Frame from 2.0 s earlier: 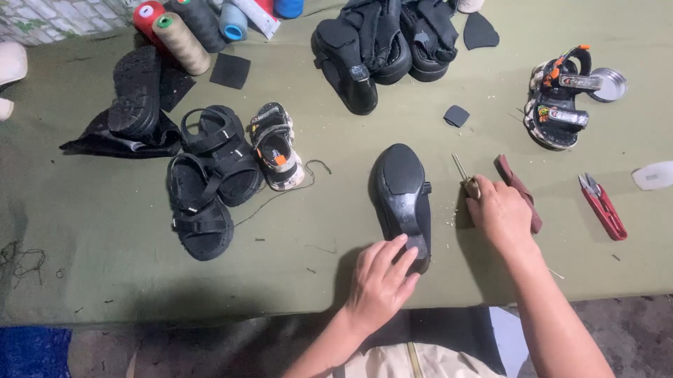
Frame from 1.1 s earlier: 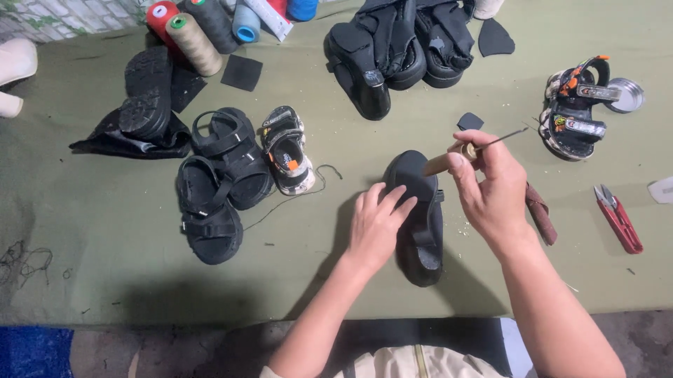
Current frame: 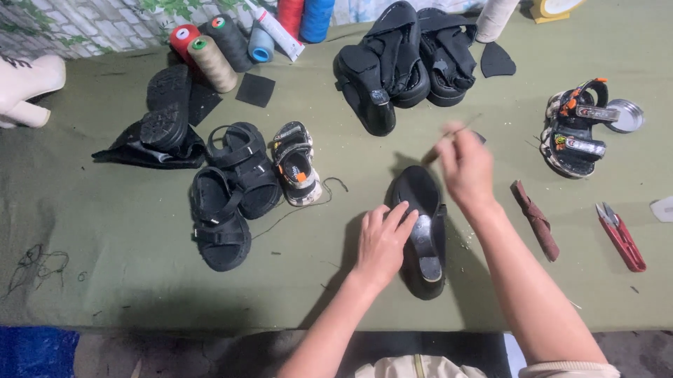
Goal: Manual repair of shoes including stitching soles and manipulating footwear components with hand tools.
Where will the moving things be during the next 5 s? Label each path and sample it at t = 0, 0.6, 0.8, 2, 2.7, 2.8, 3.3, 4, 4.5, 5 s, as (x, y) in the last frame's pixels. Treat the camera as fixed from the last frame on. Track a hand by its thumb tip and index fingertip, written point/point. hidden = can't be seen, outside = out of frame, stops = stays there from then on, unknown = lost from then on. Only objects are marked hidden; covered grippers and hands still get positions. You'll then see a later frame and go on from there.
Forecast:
wooden-handled awl: (446, 142) (478, 163) (461, 145) (427, 197) (445, 197) (460, 193) (489, 203) (502, 221) (502, 227) (511, 232)
small black rubber heel pad: (430, 268) (430, 268) (430, 268) (430, 268) (430, 268) (430, 268) (430, 268) (353, 300) (406, 292) (438, 269)
left hand: (398, 231)/(414, 217) (398, 227)/(413, 216) (399, 215)/(415, 202) (388, 209)/(399, 180) (391, 214)/(411, 204) (390, 216)/(410, 207) (354, 270)/(355, 249) (354, 308)/(352, 285) (407, 307)/(403, 276) (436, 281)/(436, 260)
right hand: (442, 141)/(444, 131) (469, 164)/(473, 147) (452, 147)/(459, 131) (419, 204)/(421, 187) (436, 203)/(436, 187) (452, 192)/(453, 174) (490, 201)/(491, 185) (501, 218)/(501, 204) (498, 225)/(501, 209) (508, 231)/(510, 213)

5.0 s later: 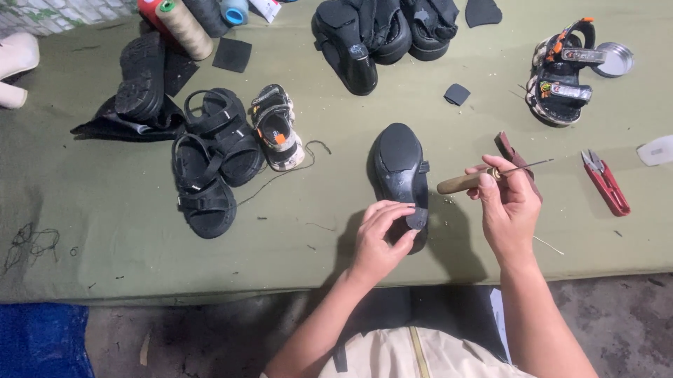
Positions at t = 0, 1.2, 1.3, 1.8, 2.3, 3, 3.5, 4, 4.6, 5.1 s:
wooden-handled awl: (487, 175) (456, 203) (455, 209) (437, 209) (437, 206) (449, 194) (441, 171) (413, 148) (405, 137) (433, 92)
left hand: (416, 230)/(414, 210) (421, 251)/(418, 236) (422, 253)/(420, 236) (430, 258)/(421, 235) (429, 254)/(418, 236) (428, 254)/(420, 235) (425, 253)/(422, 242) (419, 249)/(417, 240) (411, 243)/(414, 234) (382, 175)/(384, 158)
right hand: (484, 175)/(486, 157) (452, 206)/(454, 188) (446, 213)/(448, 196) (434, 211)/(429, 201) (436, 212)/(434, 197) (447, 197)/(446, 180) (443, 173)/(440, 164) (416, 150)/(412, 145) (404, 140)/(401, 132) (427, 91)/(430, 81)

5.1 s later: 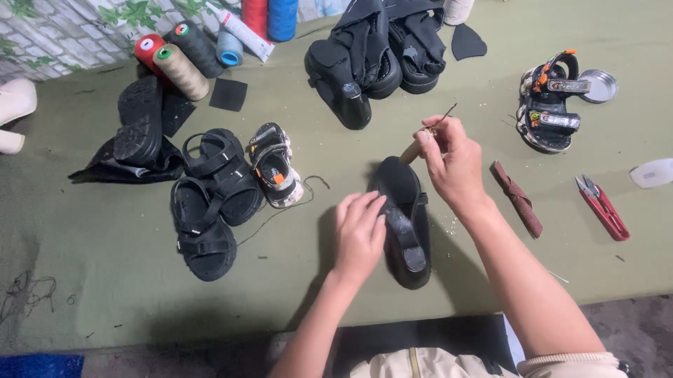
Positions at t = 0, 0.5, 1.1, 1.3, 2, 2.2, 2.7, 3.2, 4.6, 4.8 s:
wooden-handled awl: (427, 134) (404, 129) (429, 147) (429, 168) (412, 180) (414, 157) (405, 142) (434, 149) (428, 141) (429, 159)
left hand: (381, 214)/(383, 197) (387, 210)/(390, 195) (384, 210)/(389, 195) (385, 212)/(389, 196) (395, 224)/(388, 195) stops
right hand: (420, 134)/(423, 123) (398, 128)/(398, 121) (431, 137)/(429, 136) (430, 160)/(424, 154) (404, 186)/(405, 169) (404, 161)/(404, 144) (395, 144)/(398, 128) (420, 154)/(427, 131) (423, 141)/(427, 127) (421, 159)/(422, 147)

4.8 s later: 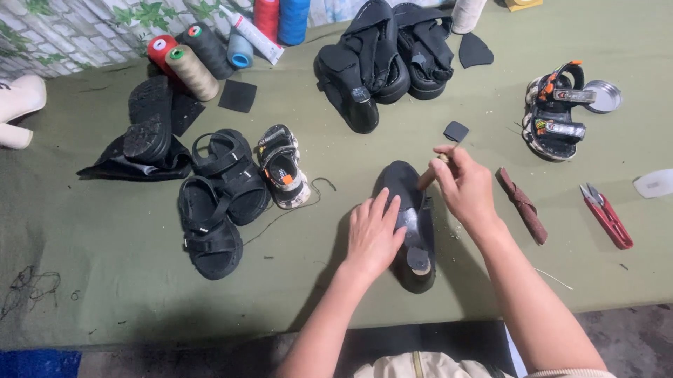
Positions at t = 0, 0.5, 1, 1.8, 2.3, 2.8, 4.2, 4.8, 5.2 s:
wooden-handled awl: (440, 163) (425, 175) (401, 178) (450, 183) (472, 177) (494, 195) (484, 200) stops
reddish-brown sandpaper roll: (522, 205) (522, 205) (522, 205) (522, 205) (522, 205) (522, 205) (523, 205) (451, 188) (427, 197)
left hand: (403, 228)/(397, 200) (404, 229)/(394, 191) (403, 231)/(381, 184) (404, 229)/(400, 195) (403, 228)/(404, 205) (406, 227)/(405, 202) (404, 228)/(404, 203) stops
right hand: (432, 163)/(433, 151) (418, 172)/(418, 160) (399, 179)/(399, 163) (432, 178)/(436, 161) (447, 173)/(450, 154) (478, 191)/(489, 173) (523, 215)/(532, 207) (453, 200)/(445, 179) (437, 199)/(421, 194)

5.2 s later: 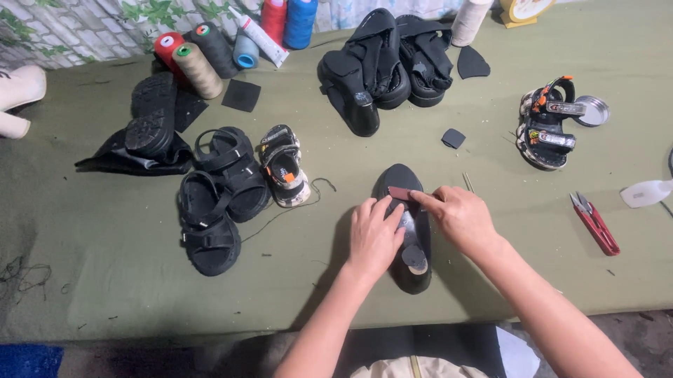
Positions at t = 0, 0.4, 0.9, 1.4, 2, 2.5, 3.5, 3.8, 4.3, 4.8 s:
reddish-brown sandpaper roll: (424, 200) (435, 160) (418, 168) (439, 203) (436, 172) (437, 210) (416, 192) (417, 168) (436, 178) (433, 219)
left hand: (401, 229)/(400, 209) (400, 228)/(400, 209) (400, 228)/(400, 209) (400, 229)/(400, 209) (401, 228)/(401, 210) (400, 228)/(400, 210) (384, 225)/(395, 213) stops
right hand: (433, 202)/(418, 196) (442, 159)/(426, 158) (421, 170)/(405, 167) (443, 204)/(427, 198) (434, 171)/(423, 169) (440, 210)/(421, 205) (429, 196)/(410, 195) (426, 173)/(408, 170) (442, 178)/(426, 172) (441, 222)/(427, 213)

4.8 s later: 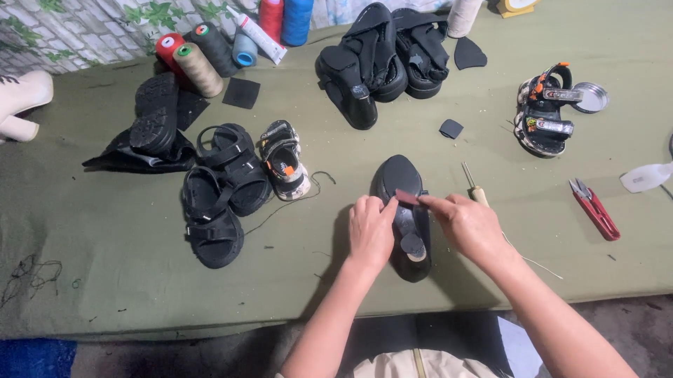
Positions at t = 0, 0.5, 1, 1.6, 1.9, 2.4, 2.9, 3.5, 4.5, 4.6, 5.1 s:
reddish-brown sandpaper roll: (429, 205) (435, 180) (423, 169) (427, 199) (438, 182) (420, 190) (417, 194) (452, 183) (454, 203) (458, 203) (463, 204)
left hand: (382, 216)/(394, 203) (385, 220)/(395, 204) (385, 216)/(396, 202) (386, 215)/(395, 202) (379, 187)/(393, 174) (384, 171)/(400, 162) (379, 173)/(397, 161) (380, 175)/(398, 167) (397, 200)/(395, 186) stops
right hand: (440, 210)/(426, 202) (437, 184)/(428, 176) (429, 172)/(416, 165) (436, 202)/(421, 196) (447, 186)/(435, 182) (429, 191)/(416, 188) (425, 196)/(411, 190) (461, 192)/(445, 178) (465, 213)/(452, 202) (468, 211)/(457, 201) (473, 209)/(461, 198)

